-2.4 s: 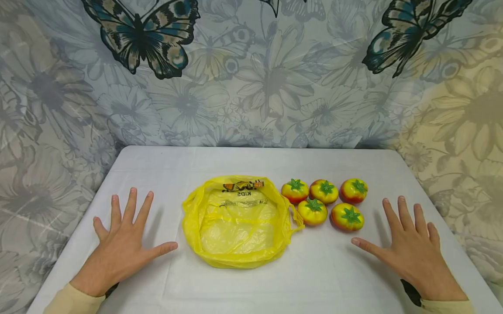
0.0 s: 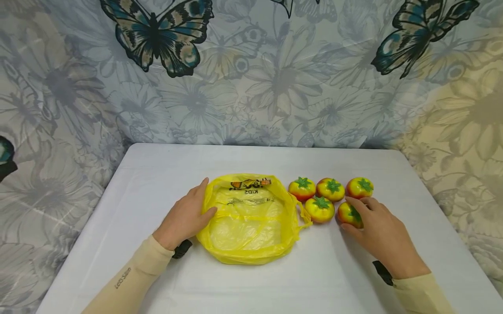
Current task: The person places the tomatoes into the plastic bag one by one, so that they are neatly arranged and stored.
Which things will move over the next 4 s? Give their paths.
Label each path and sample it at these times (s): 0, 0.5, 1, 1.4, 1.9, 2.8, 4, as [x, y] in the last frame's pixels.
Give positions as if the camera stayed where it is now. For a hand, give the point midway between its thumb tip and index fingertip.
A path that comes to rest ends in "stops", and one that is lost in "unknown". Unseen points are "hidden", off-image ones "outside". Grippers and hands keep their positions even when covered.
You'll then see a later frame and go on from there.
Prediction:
yellow-red tomato: [351, 215] [337, 198] [282, 187] [254, 188] [232, 194] [230, 197] [232, 198]
right hand: [352, 214] [337, 199] [283, 187] [253, 189] [233, 195] [230, 198] [312, 199]

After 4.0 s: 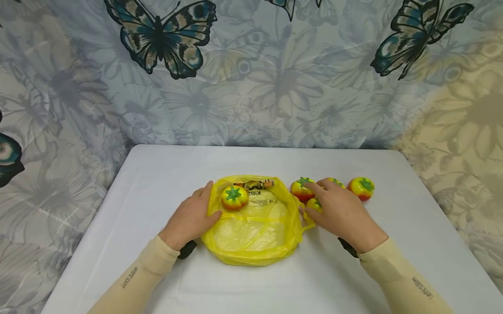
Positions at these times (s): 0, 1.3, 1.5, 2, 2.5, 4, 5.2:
yellow-red tomato: [317, 208] [320, 208] [322, 208] [317, 193] [288, 183] [262, 195] [264, 197]
right hand: [313, 198] [324, 210] [325, 211] [321, 197] [293, 185] [265, 196] [314, 178]

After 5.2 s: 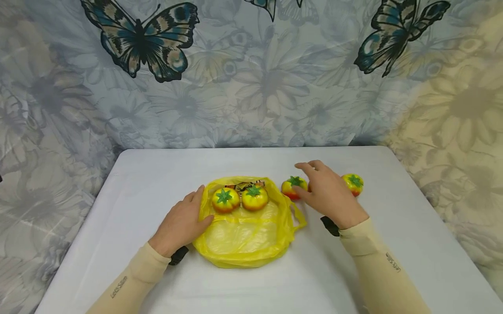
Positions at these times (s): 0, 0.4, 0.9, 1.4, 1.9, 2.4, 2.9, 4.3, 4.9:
yellow-red tomato: [352, 185] [352, 185] [350, 185] [350, 184] [350, 183] [349, 179] [322, 180] [220, 220] [217, 229]
right hand: [303, 178] [345, 175] [354, 180] [352, 182] [353, 182] [351, 177] [323, 180] [215, 222] [214, 232]

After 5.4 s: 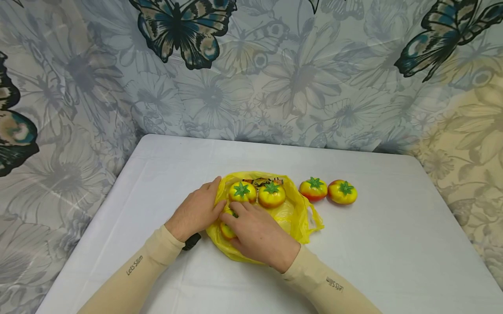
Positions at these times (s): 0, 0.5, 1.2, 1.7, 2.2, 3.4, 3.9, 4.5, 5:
yellow-red tomato: [343, 192] [343, 192] [343, 192] [343, 192] [343, 192] [342, 190] [346, 189] [345, 188] [327, 192]
right hand: [231, 228] [231, 229] [232, 230] [288, 199] [336, 186] [341, 188] [345, 187] [344, 185] [326, 190]

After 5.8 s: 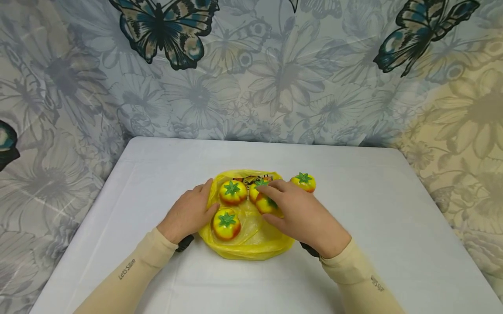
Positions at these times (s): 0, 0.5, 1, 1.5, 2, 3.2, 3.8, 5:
yellow-red tomato: [269, 201] [256, 214] [253, 221] [253, 225] [253, 227] stops
right hand: [268, 204] [253, 216] [251, 222] [250, 228] [251, 230] [291, 181] [303, 179] [306, 180]

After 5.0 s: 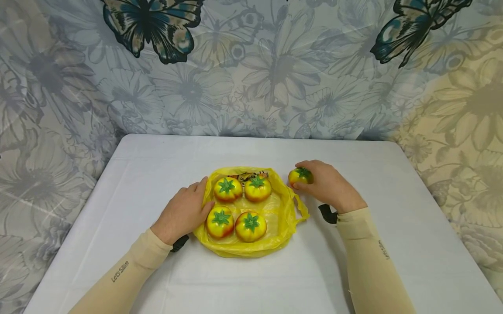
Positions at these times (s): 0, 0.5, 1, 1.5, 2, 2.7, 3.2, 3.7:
yellow-red tomato: [301, 179] [299, 176] [293, 178] [279, 187] [271, 195] [270, 202] [270, 204] hidden
right hand: [302, 176] [301, 175] [294, 178] [280, 188] [272, 195] [270, 204] [271, 207] unknown

